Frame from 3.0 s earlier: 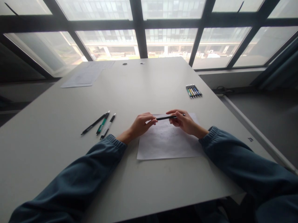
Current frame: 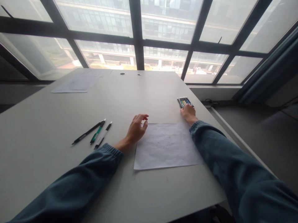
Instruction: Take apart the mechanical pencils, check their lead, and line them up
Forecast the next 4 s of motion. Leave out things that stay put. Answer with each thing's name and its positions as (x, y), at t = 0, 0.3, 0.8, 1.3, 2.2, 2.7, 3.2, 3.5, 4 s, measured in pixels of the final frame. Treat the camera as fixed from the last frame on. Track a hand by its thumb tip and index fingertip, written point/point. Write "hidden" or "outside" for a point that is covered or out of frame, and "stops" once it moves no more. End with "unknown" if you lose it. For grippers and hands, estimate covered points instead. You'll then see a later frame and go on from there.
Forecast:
left hand: (146, 122)/(149, 118) (143, 124)/(149, 119) (142, 125)/(149, 122) (142, 126)/(150, 123) (151, 130)/(157, 129) (151, 130)/(156, 129) (151, 130)/(156, 129) (147, 125)/(150, 123) (112, 121)/(109, 120)
right hand: (183, 109)/(184, 110) (183, 108)/(184, 109) (183, 108)/(185, 108) (182, 109)/(184, 108) (168, 123)/(169, 126) stops

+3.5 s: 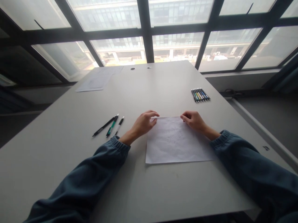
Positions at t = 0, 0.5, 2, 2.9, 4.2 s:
white mechanical pencil with black grip: (119, 126) (119, 126) (171, 119) (170, 112) (170, 112)
small metal pencil tip cone: (124, 116) hidden hidden (156, 112) (157, 113)
left hand: (156, 120)/(159, 117) (123, 116)/(120, 115) (160, 114)/(159, 114) (158, 113)/(155, 111) (157, 114)/(157, 113)
right hand: (180, 116)/(182, 120) (180, 117)/(181, 121) (182, 113)/(179, 113) (182, 113)/(182, 112) (183, 112)/(184, 111)

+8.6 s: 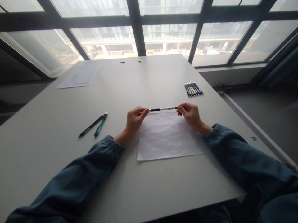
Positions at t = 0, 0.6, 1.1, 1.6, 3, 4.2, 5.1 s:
left hand: (150, 110)/(149, 113) (150, 110)/(149, 113) (149, 110)/(149, 114) (150, 109)/(149, 114) (150, 109)/(149, 116) (149, 109)/(150, 118) (150, 109)/(150, 120)
right hand: (178, 106)/(178, 110) (178, 107)/(178, 111) (178, 107)/(178, 112) (178, 106)/(178, 112) (178, 106)/(180, 115) stops

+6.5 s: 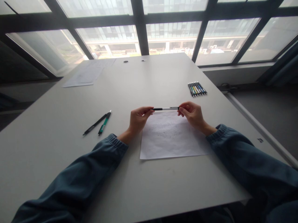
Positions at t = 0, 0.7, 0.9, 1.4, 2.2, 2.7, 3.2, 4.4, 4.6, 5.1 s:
left hand: (154, 111)/(153, 108) (154, 112)/(153, 114) (153, 112)/(154, 115) (152, 111)/(150, 119) (154, 111)/(154, 111) (154, 110)/(153, 113) (153, 110)/(152, 118) (156, 112)/(154, 114) (155, 112)/(154, 116) (154, 111)/(152, 122)

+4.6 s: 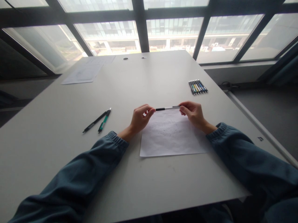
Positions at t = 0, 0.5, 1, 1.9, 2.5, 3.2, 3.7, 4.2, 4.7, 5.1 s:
white mechanical pencil with black grip: (169, 108) (168, 109) (169, 107) (169, 108) (169, 108) (173, 106) (175, 105) (185, 100) (176, 107) (183, 101)
thin pencil lead: hidden hidden hidden hidden hidden (158, 109) (159, 108) (165, 102) (161, 114) (162, 112)
left hand: (156, 110)/(154, 114) (154, 109)/(152, 119) (158, 113)/(156, 105) (154, 109)/(157, 108) (157, 111)/(156, 110) (156, 110)/(157, 109) (156, 110)/(157, 110) (153, 106)/(154, 107) (160, 114)/(161, 115) (160, 116)/(161, 117)
right hand: (180, 107)/(179, 107) (179, 108)/(179, 107) (181, 106)/(180, 106) (180, 107)/(180, 107) (181, 106)/(180, 106) (186, 103)/(185, 103) (188, 102)/(187, 103) (197, 96)/(195, 98) (186, 102)/(185, 102) (195, 98)/(193, 98)

